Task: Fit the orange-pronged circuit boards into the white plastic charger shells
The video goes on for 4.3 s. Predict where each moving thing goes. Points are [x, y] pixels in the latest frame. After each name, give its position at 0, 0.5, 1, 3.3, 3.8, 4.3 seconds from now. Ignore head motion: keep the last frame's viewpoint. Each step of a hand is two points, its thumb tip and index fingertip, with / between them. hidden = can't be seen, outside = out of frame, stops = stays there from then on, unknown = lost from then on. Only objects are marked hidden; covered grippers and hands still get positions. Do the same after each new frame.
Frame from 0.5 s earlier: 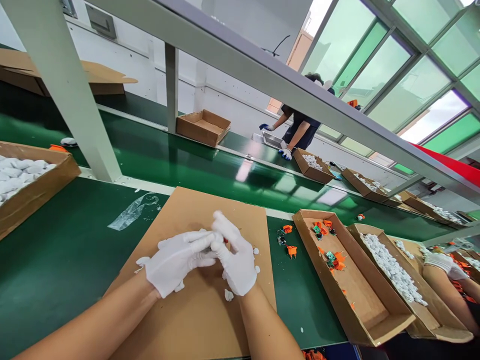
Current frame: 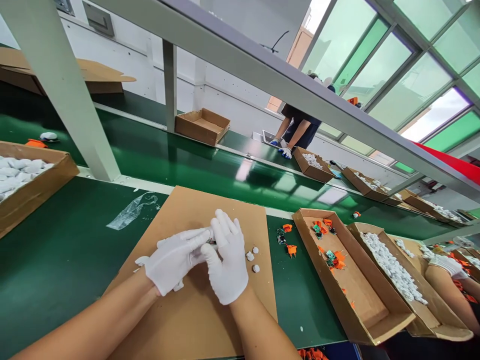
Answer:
orange-pronged circuit board: hidden [212, 240] [211, 244] [204, 246] [233, 212] hidden
white plastic charger shell: [211, 234] [213, 236] [216, 238] [211, 247] [225, 207] hidden
right hand: [205, 245]/[210, 216] [216, 232]/[216, 215] [211, 249]/[209, 222] [199, 242]/[205, 224] [220, 212]/[221, 205] [226, 186]/[230, 180]

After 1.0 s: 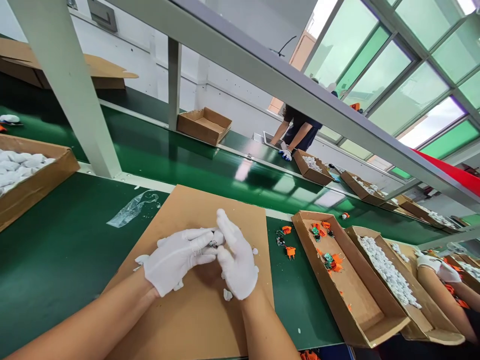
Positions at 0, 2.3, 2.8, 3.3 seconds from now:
orange-pronged circuit board: [213, 243] [206, 245] [234, 212] hidden
white plastic charger shell: [218, 237] [212, 246] [226, 206] hidden
right hand: [213, 248]/[212, 221] [200, 241]/[206, 223] [221, 212]/[222, 205] [227, 185]/[231, 180]

